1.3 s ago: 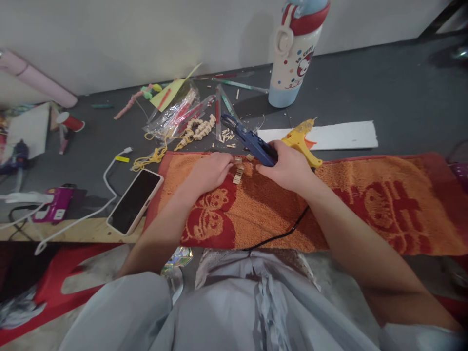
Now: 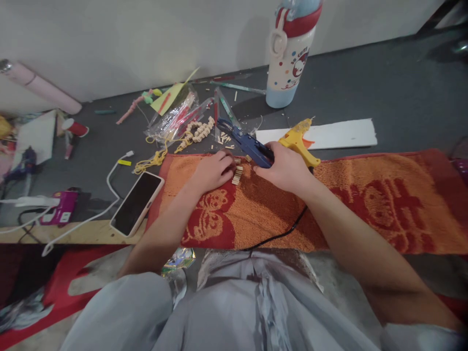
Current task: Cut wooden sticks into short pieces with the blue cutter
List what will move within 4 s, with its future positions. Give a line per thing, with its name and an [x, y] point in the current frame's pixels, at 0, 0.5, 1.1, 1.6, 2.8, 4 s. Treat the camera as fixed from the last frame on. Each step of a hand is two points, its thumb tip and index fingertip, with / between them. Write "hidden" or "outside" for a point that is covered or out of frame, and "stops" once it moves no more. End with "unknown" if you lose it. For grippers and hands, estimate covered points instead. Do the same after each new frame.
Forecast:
left hand: [232, 170]/[233, 168] [225, 159]/[224, 160] [230, 170]/[231, 166] stops
right hand: [254, 167]/[262, 155] [256, 166]/[261, 153] [254, 167]/[259, 154] [253, 168]/[259, 154] [253, 169]/[259, 155] [248, 167]/[252, 163]

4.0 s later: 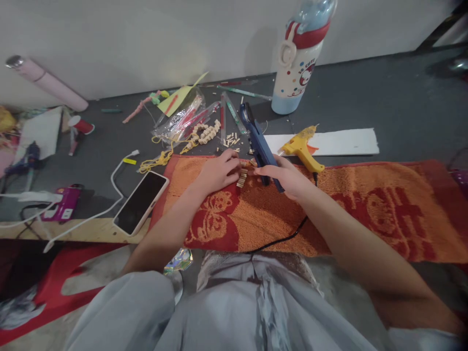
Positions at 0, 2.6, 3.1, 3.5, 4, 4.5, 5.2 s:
blue cutter: [260, 146] [239, 161] [240, 160] [240, 159] [239, 160] [243, 155] [236, 154]
left hand: [238, 173]/[238, 171] [217, 147]/[212, 152] [217, 148]/[211, 153] [217, 148]/[211, 154] [219, 148]/[213, 154] [219, 155]/[216, 150] [252, 169]/[245, 157]
right hand: [255, 170]/[258, 166] [251, 183]/[251, 164] [248, 180]/[253, 169] [247, 181]/[252, 168] [245, 182]/[252, 169] [248, 177]/[254, 168] [245, 180]/[239, 166]

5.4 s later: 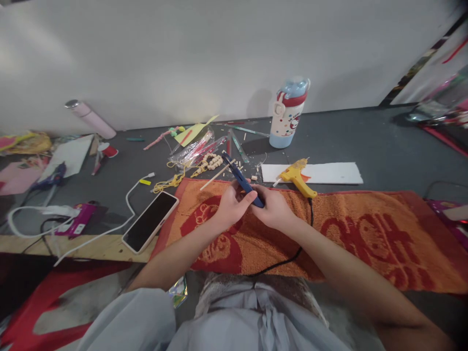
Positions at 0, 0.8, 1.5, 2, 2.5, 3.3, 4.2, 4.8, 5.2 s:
long thin wooden stick: [214, 177] [224, 173] [220, 178] hidden hidden hidden hidden [221, 181] [221, 181]
left hand: [256, 192]/[249, 182] [231, 179]/[229, 173] [224, 178]/[228, 187] [231, 178]/[231, 176] [234, 179]/[233, 173] [229, 179]/[224, 188] [231, 183]/[230, 169] [226, 179]/[229, 190] [228, 177]/[230, 189]
right hand: [250, 203]/[244, 190] [256, 195]/[260, 188] [254, 203]/[255, 184] [260, 203]/[256, 184] [261, 206]/[256, 187] [261, 204]/[257, 180] [262, 210]/[255, 196] [261, 202]/[259, 180] [261, 204]/[258, 182]

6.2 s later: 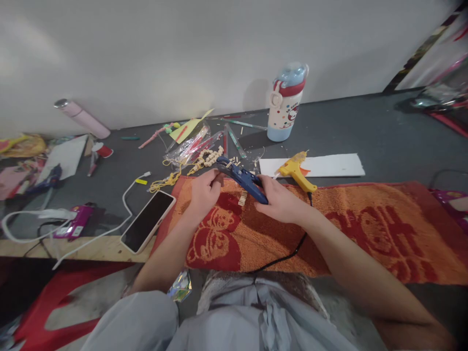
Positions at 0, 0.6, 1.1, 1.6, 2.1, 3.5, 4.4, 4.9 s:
right hand: [257, 203]/[252, 181] [259, 202]/[253, 178] [259, 200]/[253, 178] [259, 201]/[252, 179] [259, 200]/[254, 178] [254, 196]/[258, 189] stops

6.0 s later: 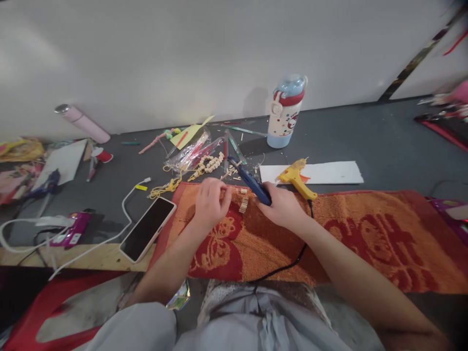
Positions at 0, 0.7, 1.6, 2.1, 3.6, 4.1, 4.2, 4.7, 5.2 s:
blue cutter: [249, 180] [238, 188] [248, 179] [246, 188] stops
long thin wooden stick: [222, 180] [211, 188] [223, 181] hidden [218, 188] stops
left hand: [230, 189]/[227, 192] [250, 197]/[247, 189] [230, 186]/[225, 182] [231, 187]/[229, 180] [226, 191]/[232, 192] [224, 187]/[228, 192] [224, 188]/[228, 191] [223, 186]/[229, 187] [220, 192]/[231, 188]
right hand: [256, 199]/[260, 194] [251, 209]/[247, 194] [257, 199]/[261, 187] [261, 210]/[253, 186] [264, 209]/[255, 186] [262, 207]/[256, 188] [261, 206]/[256, 188] [259, 204]/[258, 191] [258, 205]/[259, 193]

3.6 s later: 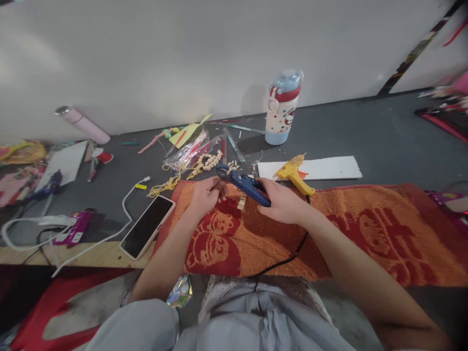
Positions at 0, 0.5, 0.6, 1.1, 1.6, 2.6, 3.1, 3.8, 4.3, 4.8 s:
left hand: [223, 188]/[230, 189] [222, 184]/[225, 189] [221, 185]/[226, 188] [220, 183]/[226, 184] [218, 189]/[228, 185] [221, 184]/[228, 182] [222, 183]/[228, 183] [221, 186]/[227, 190] [219, 188]/[226, 192] [221, 181]/[223, 183]
right hand: [261, 205]/[253, 183] [260, 203]/[253, 184] [258, 202]/[254, 185] [256, 200]/[255, 188] [255, 201]/[256, 190] [254, 202]/[256, 188] [254, 202]/[256, 188] [254, 202]/[257, 192] stops

